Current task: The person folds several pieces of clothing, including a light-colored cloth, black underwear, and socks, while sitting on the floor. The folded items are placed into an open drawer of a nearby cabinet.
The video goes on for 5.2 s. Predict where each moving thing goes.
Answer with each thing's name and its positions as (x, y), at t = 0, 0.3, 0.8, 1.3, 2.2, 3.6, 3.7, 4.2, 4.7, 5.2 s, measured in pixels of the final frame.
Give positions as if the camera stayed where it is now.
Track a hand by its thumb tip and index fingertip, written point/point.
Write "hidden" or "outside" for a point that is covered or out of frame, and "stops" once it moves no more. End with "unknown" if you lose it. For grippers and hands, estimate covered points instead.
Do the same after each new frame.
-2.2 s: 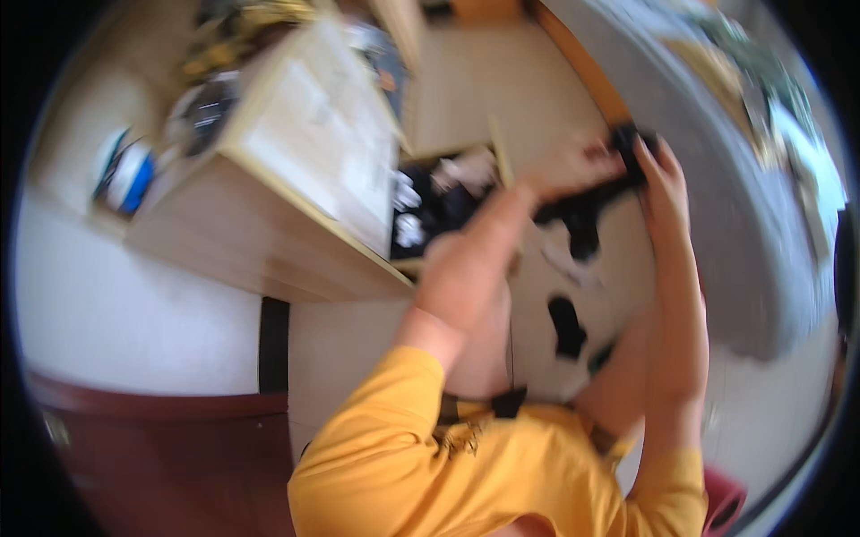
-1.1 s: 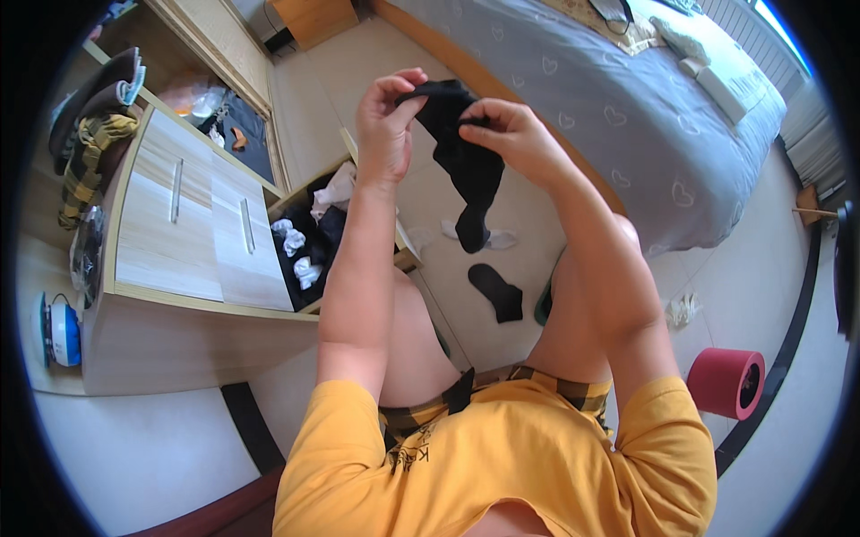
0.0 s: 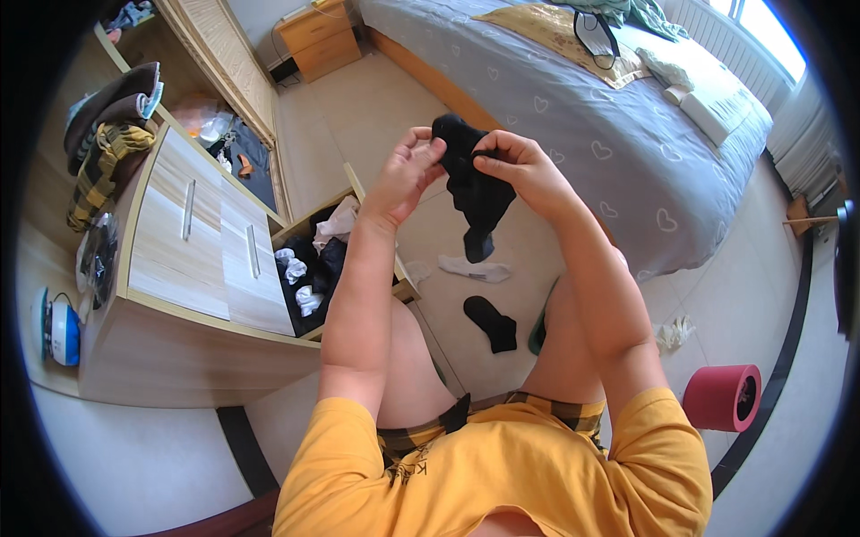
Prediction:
black sock: (462, 168) (456, 161) (438, 188) (428, 197) (429, 184) (434, 201) (439, 192) (448, 173) (428, 152) (430, 154)
black sock: (486, 199) (484, 198) (480, 194) (492, 193) (482, 173) (472, 182) (491, 180) (482, 184) (444, 148) (445, 149)
left hand: (433, 138)/(434, 138) (433, 140)/(426, 129) (440, 132)/(446, 125) (434, 141)/(442, 124) (435, 131)/(435, 135) (462, 141)/(456, 139) (445, 132)/(448, 133) (438, 126)/(447, 134) (417, 124)/(417, 110) (410, 121)/(405, 107)
right hand: (475, 161)/(475, 158) (473, 164)/(473, 160) (482, 136)/(479, 136) (475, 138)/(471, 141) (494, 125)/(493, 123) (485, 128)/(483, 133) (497, 116)/(493, 123) (485, 137)/(478, 130) (473, 139)/(477, 140) (468, 135)/(468, 135)

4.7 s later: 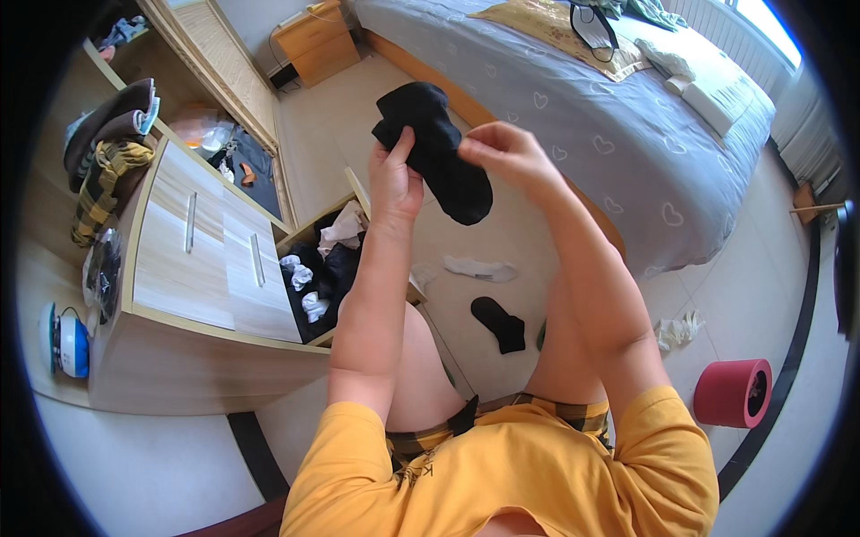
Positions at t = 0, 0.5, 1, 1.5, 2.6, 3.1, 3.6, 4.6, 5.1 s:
black sock: (425, 156) (427, 158) (463, 173) (453, 167) (461, 182) (455, 188) (469, 149) (461, 154) (421, 165)
black sock: (441, 150) (442, 151) (479, 163) (468, 164) (469, 168) (464, 195) (479, 140) (485, 139) (436, 167)
left hand: (413, 128)/(412, 114) (405, 125)/(399, 111) (474, 152)/(459, 127) (452, 143)/(445, 128) (454, 156)/(458, 127) (451, 159)/(449, 152) (448, 140)/(447, 138) (445, 147)/(451, 146) (371, 134)/(382, 126)
right hand: (469, 140)/(475, 141) (465, 137)/(465, 136) (486, 122)/(484, 126) (479, 129)/(482, 125) (472, 134)/(460, 150) (460, 141)/(460, 153) (502, 113)/(482, 115) (512, 108)/(505, 114) (454, 161)/(454, 174)

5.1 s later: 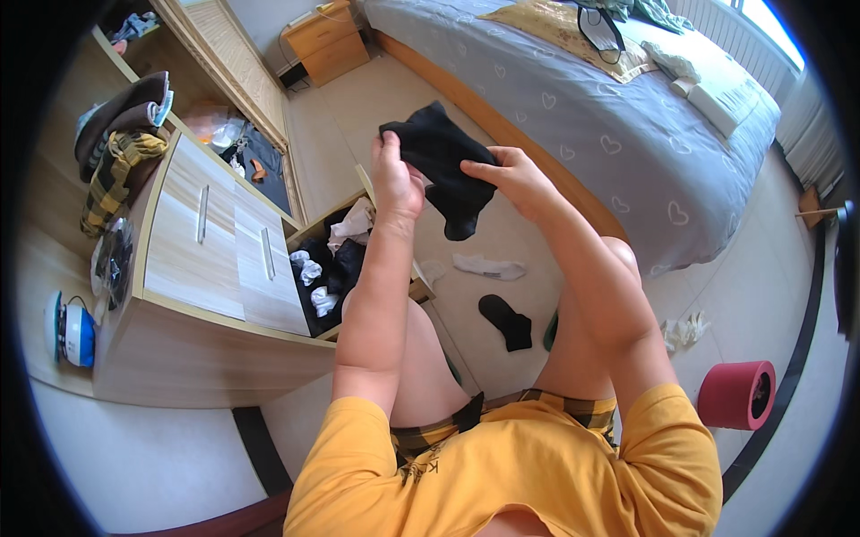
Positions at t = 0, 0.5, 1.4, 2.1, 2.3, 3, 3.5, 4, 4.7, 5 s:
black sock: (434, 161) (430, 157) (442, 142) (448, 153) (446, 160) (378, 157) (483, 181) (447, 137) (473, 176) (417, 165)
black sock: (449, 164) (445, 160) (489, 167) (493, 207) (490, 202) (522, 167) (490, 122) (463, 134) (482, 172) (433, 159)
left hand: (386, 130)/(396, 123) (408, 136)/(400, 120) (442, 144)/(444, 134) (441, 133)/(456, 149) (438, 135)/(460, 153) (365, 144)/(369, 133) (404, 123)/(449, 129) (439, 129)/(456, 136) (451, 134)/(451, 136) (368, 128)/(379, 128)
right hand: (467, 158)/(466, 171) (466, 167)/(464, 159) (493, 138)/(493, 139) (465, 182)/(466, 169) (464, 176)/(467, 164) (529, 117)/(522, 108) (531, 108)/(530, 97) (466, 189)/(457, 162) (474, 145)/(479, 135) (477, 160)/(480, 146)

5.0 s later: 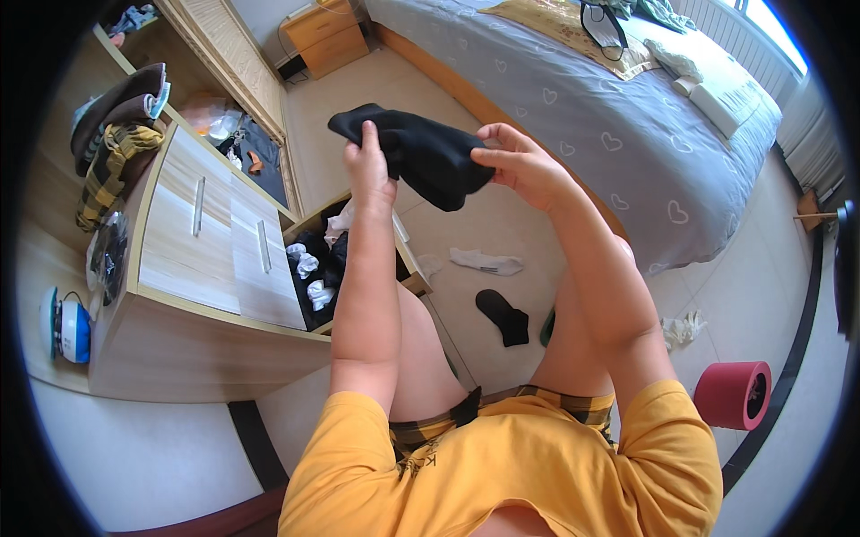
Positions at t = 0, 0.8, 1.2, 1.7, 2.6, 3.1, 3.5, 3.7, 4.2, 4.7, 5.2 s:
black sock: (414, 158) (389, 146) (468, 187) (467, 153) (478, 166) (429, 145) (441, 152) (442, 152) (457, 146) (442, 146) (457, 132)
black sock: (430, 152) (418, 141) (498, 156) (489, 146) (489, 156) (440, 140) (451, 146) (453, 146) (468, 140) (454, 137) (471, 123)
left hand: (365, 120)/(376, 120) (372, 120)/(368, 110) (474, 156)/(474, 141) (443, 150)/(460, 135) (465, 135)/(474, 127) (399, 127)/(399, 107) (410, 131)/(421, 122) (412, 132)/(425, 125) (449, 138)/(452, 114) (444, 149)/(449, 127) (461, 144)/(453, 110)
right hand: (475, 154)/(478, 139) (491, 170)/(494, 164) (494, 123)/(497, 112) (499, 129)/(490, 118) (505, 107)/(495, 113) (494, 169)/(491, 139) (514, 179)/(472, 162) (515, 183)/(480, 169) (491, 170)/(496, 157) (483, 182)/(469, 162) (489, 134)/(501, 116)

